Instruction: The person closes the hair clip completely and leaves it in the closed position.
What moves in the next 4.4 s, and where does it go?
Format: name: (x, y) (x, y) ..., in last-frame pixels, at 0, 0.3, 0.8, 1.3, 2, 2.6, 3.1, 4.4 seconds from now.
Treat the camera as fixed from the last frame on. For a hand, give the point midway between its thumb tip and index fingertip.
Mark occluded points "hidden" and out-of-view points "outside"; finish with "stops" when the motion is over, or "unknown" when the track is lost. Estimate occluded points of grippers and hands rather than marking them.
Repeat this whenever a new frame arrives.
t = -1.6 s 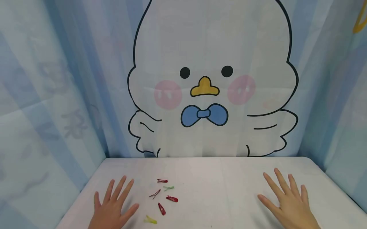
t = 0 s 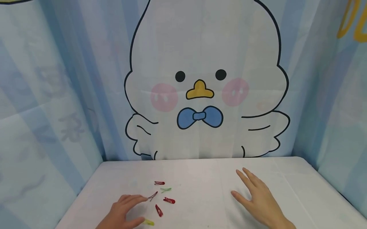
yellow snap hair clip: (149, 223) (149, 223) (149, 223) (149, 222) (151, 217) (168, 209) (177, 199) (197, 188)
left hand: (150, 207) (150, 211) (149, 217) (149, 219) (151, 215) (167, 204) (175, 195) (194, 184)
right hand: (234, 180) (232, 178) (228, 176) (224, 175) (219, 177) (216, 177) (213, 177) (200, 186)

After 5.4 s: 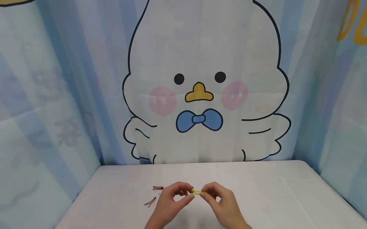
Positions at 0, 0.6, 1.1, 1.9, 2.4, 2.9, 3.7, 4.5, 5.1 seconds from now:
yellow snap hair clip: (197, 192) (196, 193) (197, 192) (198, 191) (199, 191) (200, 188) (214, 185) (222, 191) (225, 195)
left hand: (195, 189) (193, 189) (193, 189) (192, 187) (193, 187) (184, 184) (155, 186) (149, 192) (148, 195)
right hand: (201, 191) (202, 191) (202, 191) (202, 191) (202, 191) (204, 188) (218, 185) (225, 190) (228, 194)

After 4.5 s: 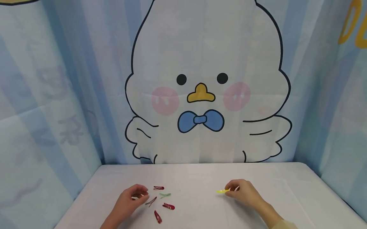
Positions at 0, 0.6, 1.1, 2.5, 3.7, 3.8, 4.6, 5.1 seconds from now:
red snap hair clip: (151, 201) (151, 201) (151, 201) (150, 200) (166, 191) (168, 190) (195, 188) (200, 191)
left hand: (150, 191) (149, 195) (152, 200) (150, 200) (165, 189) (167, 188) (190, 186) (197, 188)
right hand: (226, 191) (229, 194) (226, 186) (224, 183) (223, 180) (222, 180) (205, 185) (205, 189)

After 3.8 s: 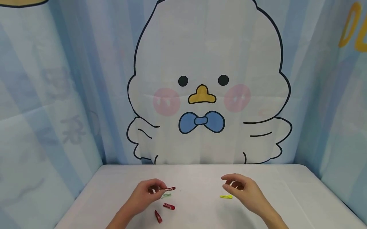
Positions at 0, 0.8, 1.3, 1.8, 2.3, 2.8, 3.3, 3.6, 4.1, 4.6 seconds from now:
red snap hair clip: (169, 189) (195, 188) (200, 190) (202, 189) (200, 190) (200, 190) (200, 190) (201, 191) (201, 189) (202, 187)
left hand: (168, 188) (191, 186) (197, 188) (199, 186) (197, 187) (198, 187) (197, 187) (197, 187) (196, 184) (184, 180)
right hand: (223, 181) (205, 186) (205, 189) (206, 189) (204, 189) (204, 190) (203, 190) (201, 189) (203, 189) (204, 187)

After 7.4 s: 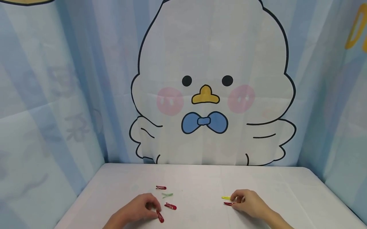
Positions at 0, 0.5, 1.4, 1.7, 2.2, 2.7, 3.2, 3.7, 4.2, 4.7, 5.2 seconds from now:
red snap hair clip: (160, 217) (162, 215) (167, 201) (172, 198) (183, 192) (192, 194) (198, 192) (200, 190) (200, 189) (200, 191) (202, 192)
left hand: (160, 210) (159, 211) (164, 199) (169, 194) (179, 189) (187, 190) (193, 187) (195, 188) (194, 186) (195, 187) (197, 188)
right hand: (232, 202) (233, 196) (232, 187) (229, 185) (218, 183) (205, 187) (200, 190) (202, 188) stops

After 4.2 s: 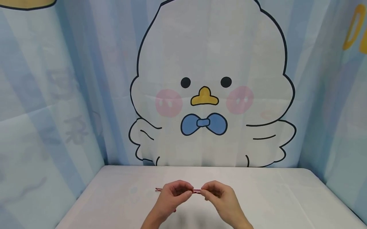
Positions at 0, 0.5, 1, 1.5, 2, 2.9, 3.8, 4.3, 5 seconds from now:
red snap hair clip: (197, 191) (197, 193) (199, 193) (200, 193) (200, 194) (201, 193) (217, 194) (227, 205) (233, 213)
left hand: (193, 188) (194, 189) (196, 190) (195, 189) (195, 189) (197, 188) (174, 191) (166, 195) (168, 201)
right hand: (202, 188) (200, 191) (203, 190) (202, 193) (202, 194) (203, 193) (220, 194) (229, 205) (235, 211)

